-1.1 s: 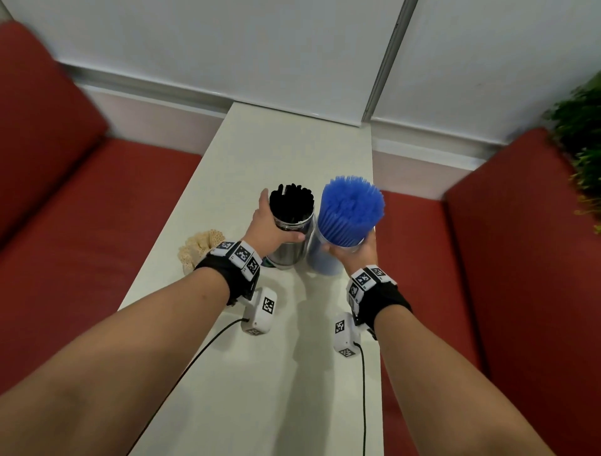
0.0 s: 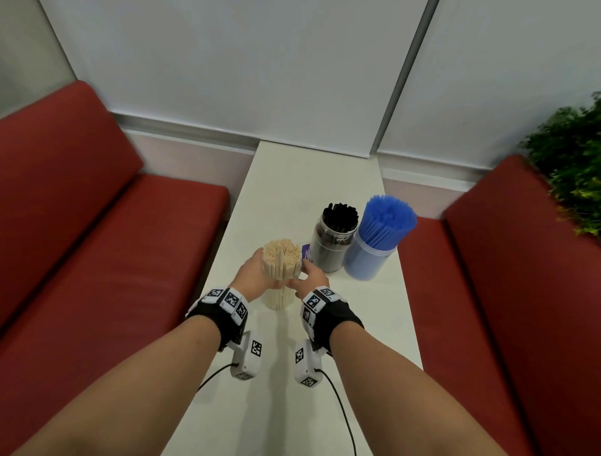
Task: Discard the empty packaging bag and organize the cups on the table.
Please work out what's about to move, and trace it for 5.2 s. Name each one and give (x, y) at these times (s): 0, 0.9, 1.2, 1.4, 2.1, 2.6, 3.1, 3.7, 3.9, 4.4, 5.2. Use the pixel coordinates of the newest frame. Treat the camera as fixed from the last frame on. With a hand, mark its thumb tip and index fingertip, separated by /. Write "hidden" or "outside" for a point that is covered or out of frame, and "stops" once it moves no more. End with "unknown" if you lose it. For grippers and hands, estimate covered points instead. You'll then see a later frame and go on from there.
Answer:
cup of blue straws: (377, 239) (377, 239) (377, 239) (378, 237) (376, 233) (380, 235) (379, 239) (386, 228) stops
clear cup of wooden sticks: (281, 270) (287, 233) stops
left hand: (284, 285)/(270, 252) (295, 292)/(290, 287) (371, 233)/(365, 222) (378, 206)/(365, 193) (389, 198)/(383, 202) (396, 198)/(381, 197) (386, 205)/(390, 196) (360, 224)/(331, 199) (336, 207)/(344, 209) (351, 225)/(336, 203) (345, 223)/(334, 210)
right hand: (284, 281)/(294, 264) (326, 270)/(322, 261) (393, 260)/(401, 258) (397, 241)/(412, 216) (370, 242)/(389, 213) (378, 249)/(396, 215) (386, 222)/(397, 197) (333, 197)/(333, 177) (318, 207)/(324, 195) (323, 207)/(322, 209) (323, 208)/(324, 202)

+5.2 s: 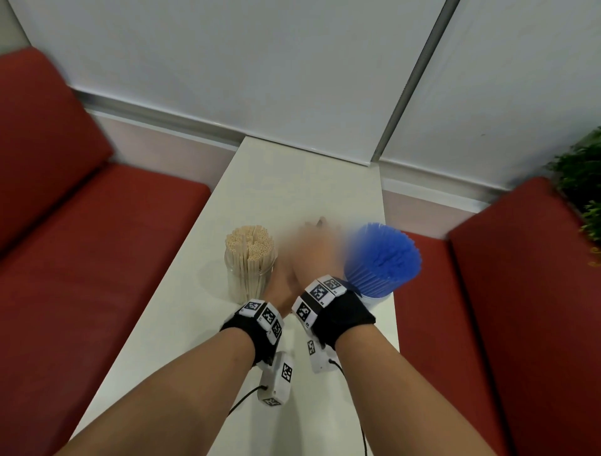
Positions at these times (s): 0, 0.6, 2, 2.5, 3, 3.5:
left hand: (321, 261)/(309, 242) (323, 264)/(311, 241) (243, 243)/(254, 244) (266, 274)/(244, 236) (267, 282)/(249, 242) (252, 270)/(245, 235)
right hand: (296, 236)/(300, 226) (295, 240)/(295, 240) (224, 243)/(238, 238) (244, 200)/(232, 209) (252, 222)/(235, 221) (222, 255)/(240, 224)

